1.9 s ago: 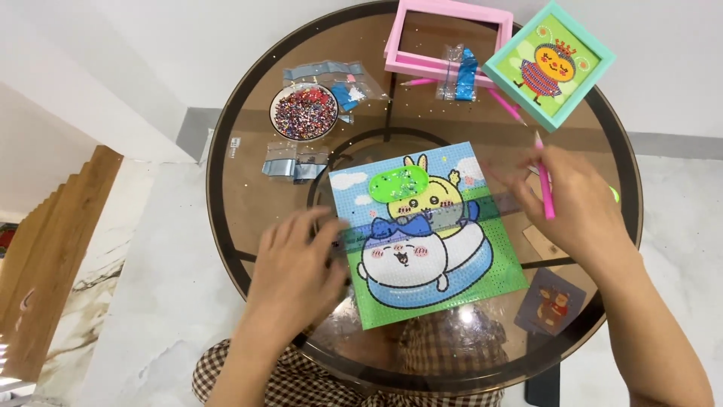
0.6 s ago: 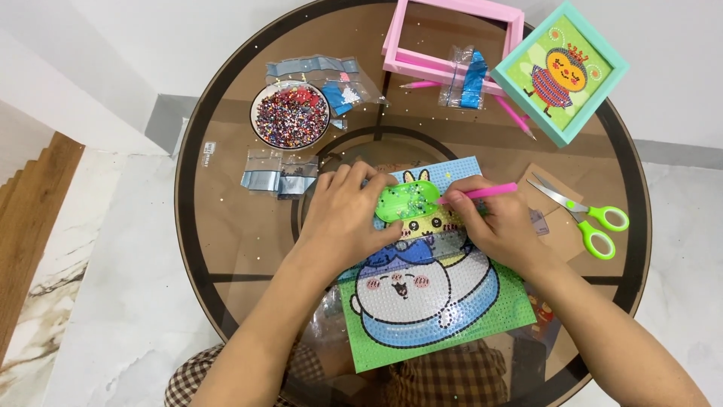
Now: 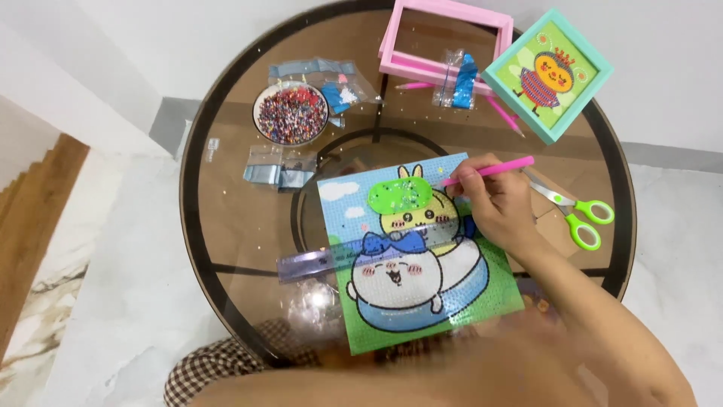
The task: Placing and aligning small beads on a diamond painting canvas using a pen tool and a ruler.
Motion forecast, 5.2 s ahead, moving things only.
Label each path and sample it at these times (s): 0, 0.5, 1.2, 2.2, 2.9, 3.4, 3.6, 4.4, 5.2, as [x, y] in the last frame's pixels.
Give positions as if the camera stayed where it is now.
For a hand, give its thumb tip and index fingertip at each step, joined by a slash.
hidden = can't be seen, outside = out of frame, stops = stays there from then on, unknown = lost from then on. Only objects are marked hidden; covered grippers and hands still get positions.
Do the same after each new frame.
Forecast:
pink diamond painting pen: [488, 171] [560, 176] [575, 275] [582, 256] [579, 259] [600, 264] [591, 247] [464, 189] [473, 188]
left hand: [556, 405]/[572, 338] outside [356, 169]/[364, 150] [309, 299]/[320, 267] [307, 296]/[314, 265] [387, 220]/[383, 161] [389, 213]/[383, 168] [388, 215]/[393, 171] [387, 214]/[393, 172]
right hand: [463, 168]/[454, 180] [530, 168]/[511, 181] [551, 268]/[544, 273] [562, 251]/[564, 245] [543, 260]/[562, 247] [581, 249]/[575, 222] [561, 230]/[568, 218] [455, 181]/[446, 186] [464, 181]/[452, 186]

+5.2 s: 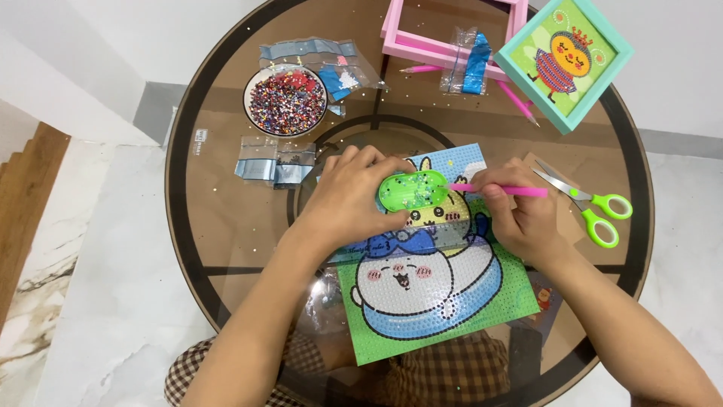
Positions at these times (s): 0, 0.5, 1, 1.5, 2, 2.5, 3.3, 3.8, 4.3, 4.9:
pink diamond painting pen: [497, 190] [610, 293] [581, 293] [643, 276] [615, 245] [595, 252] [612, 249] [522, 168] [500, 188] [498, 190]
clear purple ruler: [409, 242] [409, 242] [409, 242] [409, 242] [422, 248] [421, 305] [410, 228] stops
left hand: [401, 217]/[407, 171] [403, 219]/[409, 168] [407, 218]/[410, 167] [404, 223]/[406, 168] [334, 296]/[341, 256] [334, 361]/[340, 327] [407, 230]/[400, 172] [413, 217]/[404, 178] stops
right hand: [488, 182]/[473, 187] [627, 297]/[600, 288] [577, 288]/[566, 289] [649, 279]/[629, 266] [568, 248]/[599, 246] [549, 275]/[580, 264] [594, 248]/[591, 229] [475, 176]/[496, 171] [467, 185]/[483, 187] [464, 187]/[475, 187]

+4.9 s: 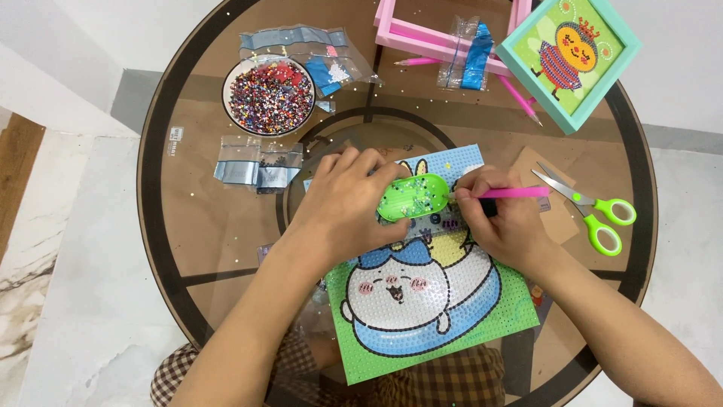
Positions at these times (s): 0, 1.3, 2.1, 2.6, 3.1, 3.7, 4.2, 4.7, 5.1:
pink diamond painting pen: [500, 193] [589, 292] [616, 268] [593, 253] [597, 304] [552, 195] [488, 213] [477, 220] [468, 218]
clear purple ruler: [404, 230] [404, 230] [410, 231] [417, 244] [434, 314] [413, 258] stops
left hand: [403, 221]/[400, 178] [406, 220]/[405, 168] [405, 229]/[398, 162] [331, 312]/[341, 274] [335, 378]/[349, 346] [375, 242]/[383, 175] [399, 231]/[394, 177] [397, 227]/[401, 177] [400, 225]/[405, 173]
right hand: [464, 189]/[476, 190] [536, 276]/[557, 282] [591, 244]/[587, 235] [562, 248]/[574, 227] [546, 306]/[574, 274] [523, 182]/[509, 151] [462, 198]/[466, 193] [462, 197]/[458, 194] [452, 191]/[432, 203]

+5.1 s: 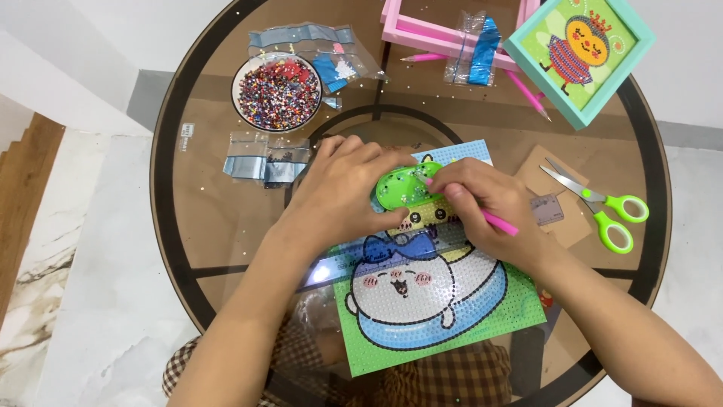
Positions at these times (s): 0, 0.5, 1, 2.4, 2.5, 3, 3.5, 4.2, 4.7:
pink diamond painting pen: [470, 206] [460, 210] [459, 208] [587, 286] [611, 308] [593, 331] [586, 330] [617, 342] [608, 342]
right hand: [454, 179]/[434, 191] [435, 189]/[418, 197] [430, 188]/[418, 195] [603, 273]/[526, 262] [632, 301]/[551, 292] [577, 312]/[540, 329] [571, 308]/[536, 328] [603, 317]/[567, 344] [589, 315]/[557, 342]

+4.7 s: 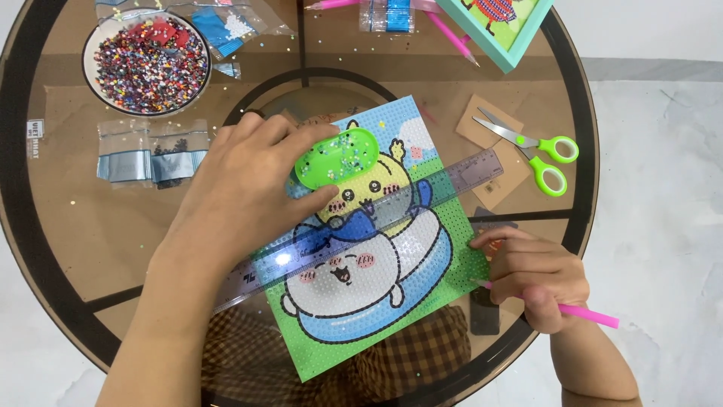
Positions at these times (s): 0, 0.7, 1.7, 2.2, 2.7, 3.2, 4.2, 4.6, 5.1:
pink diamond painting pen: [548, 304] [593, 282] [569, 271] [554, 268] hidden hidden [418, 139] [407, 148] [413, 149]
clear purple ruler: [351, 230] [351, 230] [369, 314] [339, 275] [312, 255] stops
left hand: [327, 193]/[328, 124] [326, 209]/[317, 110] outside/[261, 389] [205, 406]/[231, 349] [312, 159]/[298, 99] [289, 134]/[265, 81] [334, 191]/[309, 144] stops
right hand: [527, 281]/[501, 309] [621, 282]/[533, 241] [525, 255]/[532, 244] [521, 261]/[517, 252] unknown

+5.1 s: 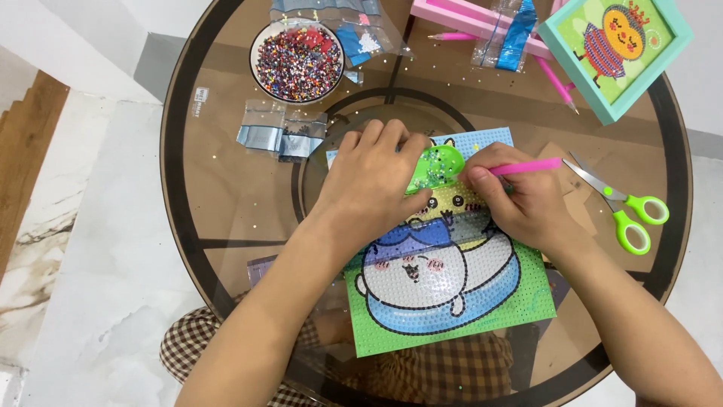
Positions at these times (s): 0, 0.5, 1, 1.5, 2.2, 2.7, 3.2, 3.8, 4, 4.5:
pink diamond painting pen: [511, 168] [513, 168] [511, 168] [557, 149] [612, 344] [605, 320] [655, 323] [626, 268] [611, 277] [636, 287]
clear purple ruler: [395, 241] [395, 241] [395, 241] [395, 241] [395, 241] [395, 241] [395, 241] [413, 257] [414, 268] [422, 287]
left hand: [431, 190]/[412, 148] [430, 191]/[410, 150] [430, 191]/[409, 153] [424, 195]/[412, 148] [427, 183]/[426, 137] [426, 189]/[426, 140] [428, 185]/[428, 137] [293, 317]/[323, 267] [284, 330]/[301, 288] [298, 341]/[319, 301]
right hand: [476, 167]/[465, 183] [475, 165]/[466, 181] [474, 162]/[463, 179] [524, 146]/[501, 168] [567, 333]/[557, 339] [557, 306]/[549, 312] [603, 297]/[590, 304] [577, 258]/[605, 243] [564, 261]/[592, 253] [578, 287]/[599, 270]

